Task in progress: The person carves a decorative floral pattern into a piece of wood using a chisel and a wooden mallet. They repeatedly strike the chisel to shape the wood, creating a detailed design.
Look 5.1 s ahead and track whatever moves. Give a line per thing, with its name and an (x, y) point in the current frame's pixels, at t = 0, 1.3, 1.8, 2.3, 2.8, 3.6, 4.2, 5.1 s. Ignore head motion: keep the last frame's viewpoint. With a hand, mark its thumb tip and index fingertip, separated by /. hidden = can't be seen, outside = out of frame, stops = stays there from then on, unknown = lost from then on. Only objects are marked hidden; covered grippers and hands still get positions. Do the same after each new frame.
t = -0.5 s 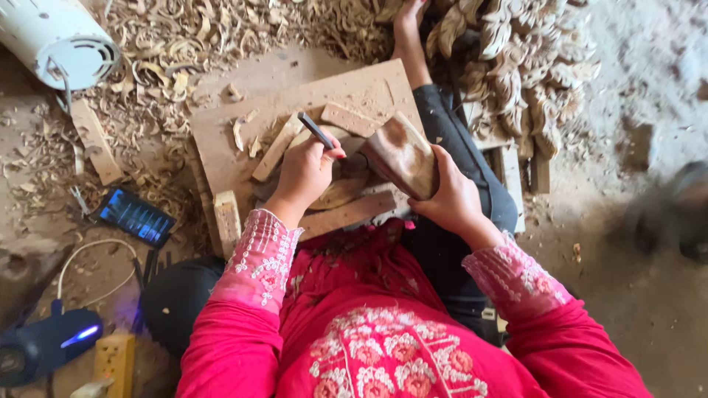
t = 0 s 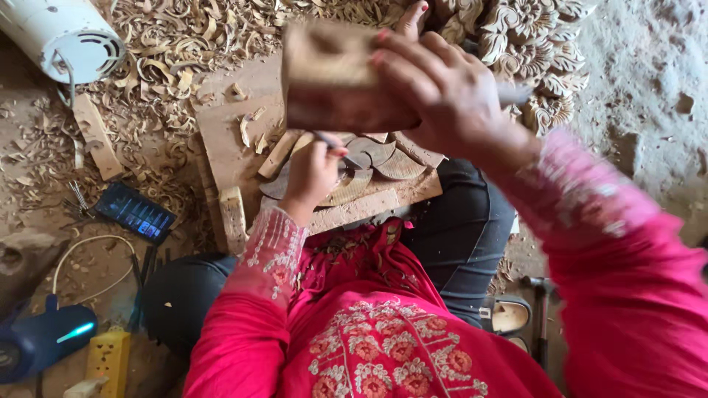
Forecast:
metal carving chisel: (336, 149) (335, 117) (291, 209) (305, 201) (276, 148) (316, 138) (339, 135) (349, 228)
wooden block mallet: (356, 80) (450, 29) (439, 110) (524, 209) (518, 209) (496, 92) (393, 80) (481, 213)
left hand: (333, 148)/(333, 147) (347, 140)/(345, 141) (305, 205)/(301, 204) (320, 185)/(325, 178) (301, 161)/(294, 158) (326, 158)/(319, 155) (336, 161)/(331, 153) (340, 194)/(344, 192)
right hand: (397, 114)/(382, 53) (405, 66)/outside (441, 178)/(484, 102) (499, 242)/(560, 211) (494, 241)/(552, 206) (460, 169)/(562, 88) (416, 100)/(419, 50) (478, 248)/(514, 204)

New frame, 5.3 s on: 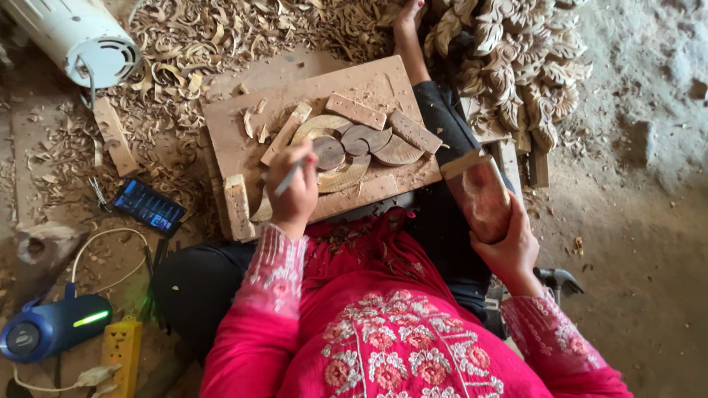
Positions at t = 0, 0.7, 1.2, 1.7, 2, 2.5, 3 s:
metal carving chisel: (291, 175) (397, 195) (387, 195) (396, 192) (398, 193) (388, 195) (385, 195)
wooden block mallet: (480, 199) (486, 196) (456, 218) (542, 226) (557, 223) (604, 227) (598, 290)
left hand: (316, 157)/(314, 148) (424, 212)/(415, 205) (411, 199)/(403, 201) (416, 204)/(405, 200) (415, 203)/(403, 199) (412, 210)/(396, 210) (400, 202)/(393, 207)
right hand: (472, 234)/(512, 193) (476, 232)/(520, 193) (460, 275)/(511, 216) (463, 269)/(513, 215) (477, 270)/(528, 215) (535, 274)/(599, 234) (489, 282)/(543, 233)

